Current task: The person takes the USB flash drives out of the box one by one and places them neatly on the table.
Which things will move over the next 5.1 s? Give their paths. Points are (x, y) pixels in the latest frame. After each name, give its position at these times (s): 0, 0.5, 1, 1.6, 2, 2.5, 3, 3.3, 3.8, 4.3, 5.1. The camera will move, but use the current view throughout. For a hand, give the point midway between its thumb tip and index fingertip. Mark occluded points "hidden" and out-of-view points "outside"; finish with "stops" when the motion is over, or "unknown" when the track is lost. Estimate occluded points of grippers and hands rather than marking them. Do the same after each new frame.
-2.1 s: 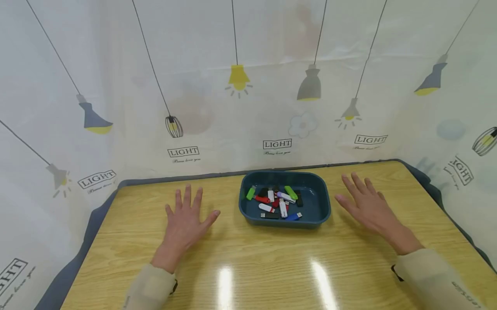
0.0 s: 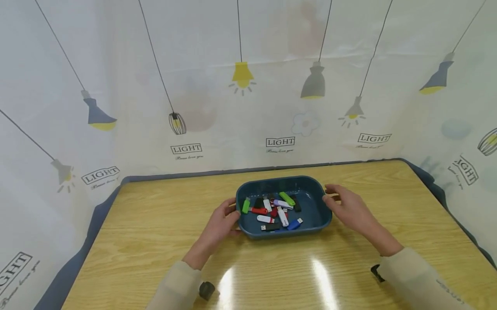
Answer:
green USB flash drive: (287, 199) (287, 199) (287, 199) (283, 197) (283, 198) (299, 195) (328, 192) (339, 191) (345, 195) (346, 200) (344, 201)
right hand: (321, 189) (289, 192) (279, 197) (284, 197) (285, 197) (296, 194) (323, 190) (334, 190) (341, 195) (342, 200) (343, 204)

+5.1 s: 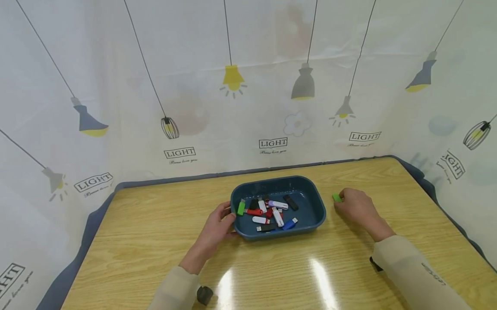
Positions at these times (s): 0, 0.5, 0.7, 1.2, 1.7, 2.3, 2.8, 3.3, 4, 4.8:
black USB flash drive: (291, 202) (291, 202) (291, 202) (291, 202) (291, 202) hidden hidden hidden hidden (300, 185)
right hand: (336, 203) (334, 194) (332, 191) (320, 184) (303, 178) (285, 190) (286, 198) (286, 199) (287, 199) (298, 186)

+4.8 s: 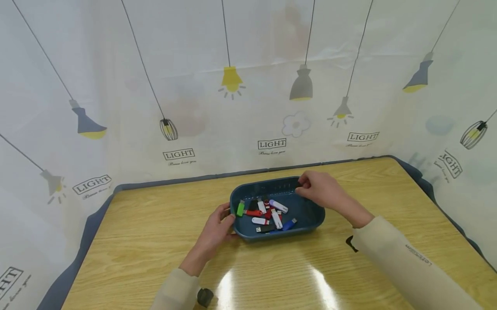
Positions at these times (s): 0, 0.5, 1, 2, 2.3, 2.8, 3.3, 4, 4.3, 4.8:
black USB flash drive: (299, 185) (322, 186) (341, 186) (349, 199) stops
right hand: (296, 186) (318, 182) (336, 180) (344, 195) (344, 200) (344, 201) (346, 200) (351, 180) (348, 173) (334, 170)

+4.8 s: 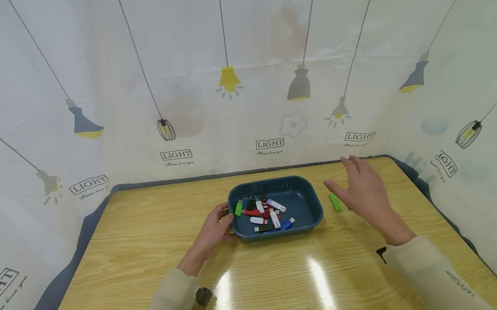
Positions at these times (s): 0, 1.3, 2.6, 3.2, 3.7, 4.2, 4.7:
white and purple USB flash drive: (276, 205) (276, 205) (272, 203) (273, 202) (272, 202) (276, 198) (286, 191)
right hand: (331, 170) (275, 184) (271, 198) (270, 201) (273, 202) (276, 197) (284, 190)

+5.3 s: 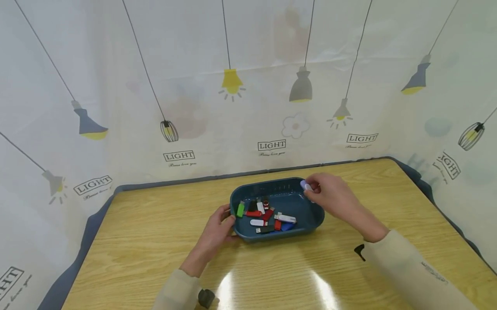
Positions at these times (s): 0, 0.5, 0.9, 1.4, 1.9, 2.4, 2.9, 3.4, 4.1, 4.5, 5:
white and purple USB flash drive: (306, 186) (334, 180) (349, 182) (362, 193) (361, 201) stops
right hand: (303, 189) (328, 183) (343, 182) (355, 189) (355, 197) (354, 201) (357, 188) (355, 179) (327, 176) (306, 179) (287, 190)

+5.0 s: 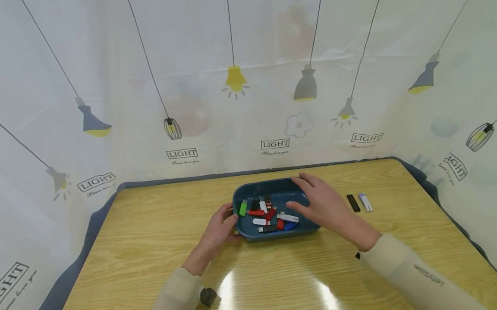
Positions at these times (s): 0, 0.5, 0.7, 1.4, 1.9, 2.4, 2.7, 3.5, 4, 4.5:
white USB flash drive: (288, 218) (288, 218) (287, 218) (283, 216) (283, 216) (284, 214) (288, 210) (322, 191) (347, 189) (368, 191)
right hand: (290, 190) (280, 201) (278, 205) (280, 214) (281, 214) (282, 212) (284, 209) (316, 191) (339, 188) (360, 188)

